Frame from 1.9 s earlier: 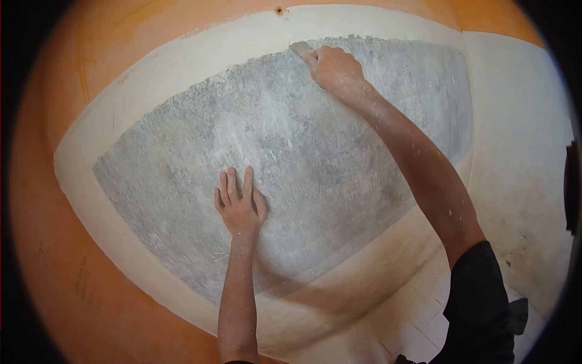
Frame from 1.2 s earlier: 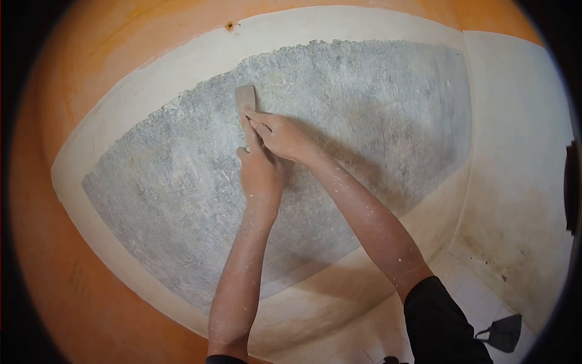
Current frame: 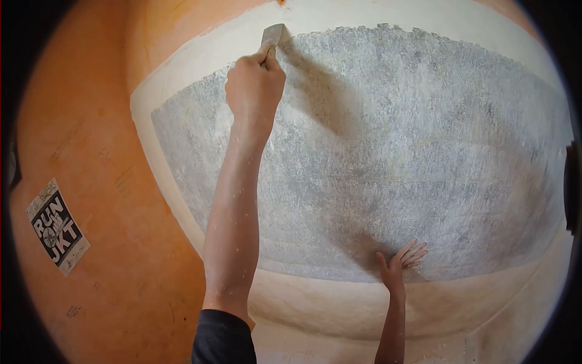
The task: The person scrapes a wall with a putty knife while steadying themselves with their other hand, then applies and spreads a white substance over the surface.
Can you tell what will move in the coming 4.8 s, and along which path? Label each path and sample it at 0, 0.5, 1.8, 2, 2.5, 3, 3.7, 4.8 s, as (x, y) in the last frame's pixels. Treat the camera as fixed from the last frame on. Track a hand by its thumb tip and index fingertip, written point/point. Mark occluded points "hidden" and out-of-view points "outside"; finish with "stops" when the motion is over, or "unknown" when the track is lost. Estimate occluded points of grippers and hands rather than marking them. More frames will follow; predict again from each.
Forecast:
metal putty knife with green handle: (269, 45) (276, 62) (262, 68) (264, 76) (265, 71) (266, 68) (262, 64) (234, 86)
left hand: (276, 53)/(268, 53) (278, 74)/(275, 76) (266, 77)/(260, 74) (268, 81)/(260, 78) (265, 79)/(258, 75) (271, 80)/(263, 77) (266, 72)/(262, 68) (232, 97)/(235, 106)

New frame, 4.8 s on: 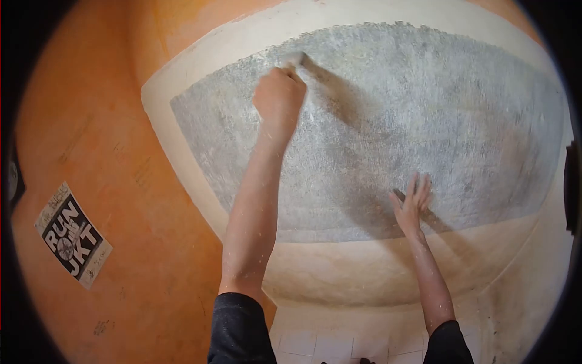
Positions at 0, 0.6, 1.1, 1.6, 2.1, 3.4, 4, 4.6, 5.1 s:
metal putty knife with green handle: (290, 65) (272, 70) (277, 67) (296, 60) (305, 53) (281, 174) (251, 71) (280, 48) (281, 70)
left hand: (290, 73)/(289, 82) (273, 77)/(273, 84) (279, 76)/(278, 80) (293, 68)/(291, 77) (305, 58)/(302, 65) (287, 194)/(280, 183) (251, 82)/(250, 74) (280, 54)/(275, 52) (282, 74)/(273, 72)
right hand: (391, 194)/(416, 174) (368, 121)/(375, 100) unknown

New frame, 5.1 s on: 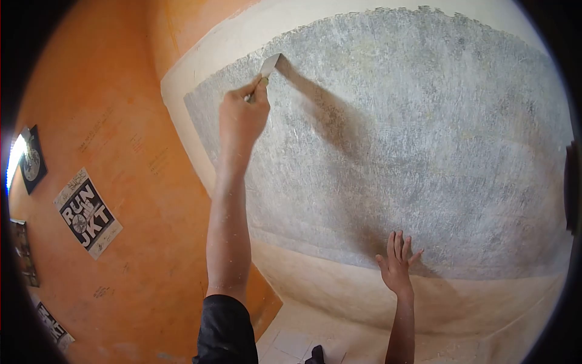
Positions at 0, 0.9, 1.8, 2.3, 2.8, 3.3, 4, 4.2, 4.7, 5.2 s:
metal putty knife with green handle: (264, 75) (260, 80) (239, 77) (248, 64) (268, 71) (286, 52) (332, 226) (315, 208) (299, 224) (292, 204)
left hand: (262, 80)/(257, 77) (257, 82)/(259, 84) (241, 92)/(246, 89) (251, 77)/(258, 80) (268, 89)/(275, 93) (293, 66)/(292, 57) (337, 242)/(331, 228) (319, 226)/(314, 214) (292, 240)/(289, 225) (256, 228)/(258, 222)
right hand: (377, 257)/(392, 236) (395, 200)/(405, 177) unknown

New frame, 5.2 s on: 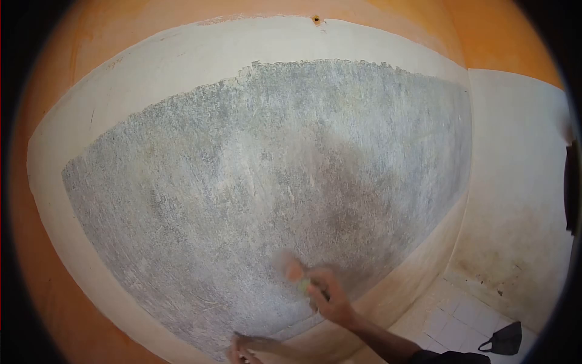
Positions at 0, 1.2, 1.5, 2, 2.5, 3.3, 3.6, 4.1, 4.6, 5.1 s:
metal putty knife with green handle: (303, 282) (275, 194) (253, 122) (242, 110) (239, 107) (232, 107) (229, 93) (220, 116) (222, 101) (220, 101)
left hand: (241, 347)/(234, 339) (192, 326)/(192, 324) (192, 326)/(192, 323) (196, 307)/(196, 303) (199, 304)/(199, 301) (204, 310)/(205, 307) (204, 309)/(206, 306) (207, 314)/(209, 310) stops
right hand: (309, 291)/(309, 277) (282, 215)/(280, 185) (251, 133)/(258, 120) (244, 123)/(250, 111) (233, 121)/(246, 116) (233, 123)/(242, 119) (232, 104)/(244, 101) (213, 128)/(228, 121) (224, 121)/(235, 115) (214, 115)/(224, 106)

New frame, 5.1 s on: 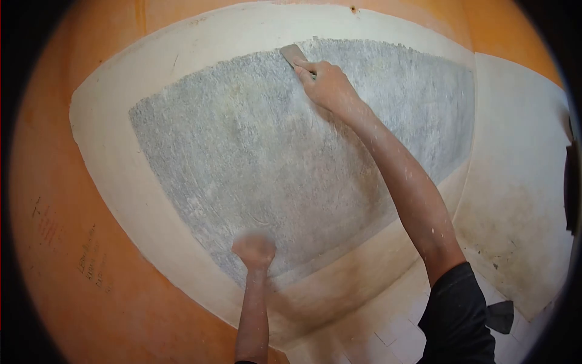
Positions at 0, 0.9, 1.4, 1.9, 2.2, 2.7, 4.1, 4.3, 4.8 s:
metal putty knife with green handle: (298, 60) (297, 58) (286, 74) (292, 62) (310, 126) (317, 189) (282, 162) (283, 81) (289, 66)
left hand: (260, 236)/(262, 233) (265, 244)/(266, 240) (261, 251)/(263, 247) (264, 254)/(266, 249) (272, 257)/(272, 251) (276, 266)/(275, 260) (291, 178)/(270, 170) (288, 97)/(270, 91) (295, 82)/(284, 82)
right hand: (298, 69)/(297, 64) (293, 68)/(297, 65) (283, 86)/(285, 77) (291, 74)/(293, 65) (307, 136)/(308, 122) (315, 202)/(316, 183) (328, 232)/(325, 220) (331, 230)/(326, 220) (336, 235)/(331, 225)

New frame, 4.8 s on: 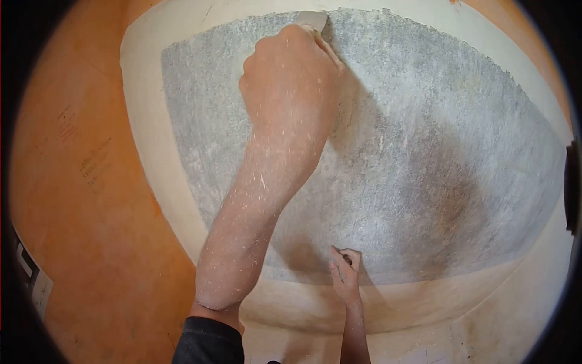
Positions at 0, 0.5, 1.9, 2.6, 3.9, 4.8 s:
metal putty knife with green handle: (311, 26) (308, 27) (334, 16) (303, 30) (285, 32) (277, 29)
left hand: (310, 48)/(305, 48) (307, 47)/(305, 60) (344, 43)/(339, 55) (303, 46)/(298, 39) (283, 49)/(279, 45) (272, 45)/(278, 56)
right hand: (330, 264)/(331, 251) (339, 266)/(344, 252) (346, 272)/(364, 251) (346, 273)/(360, 253) unknown

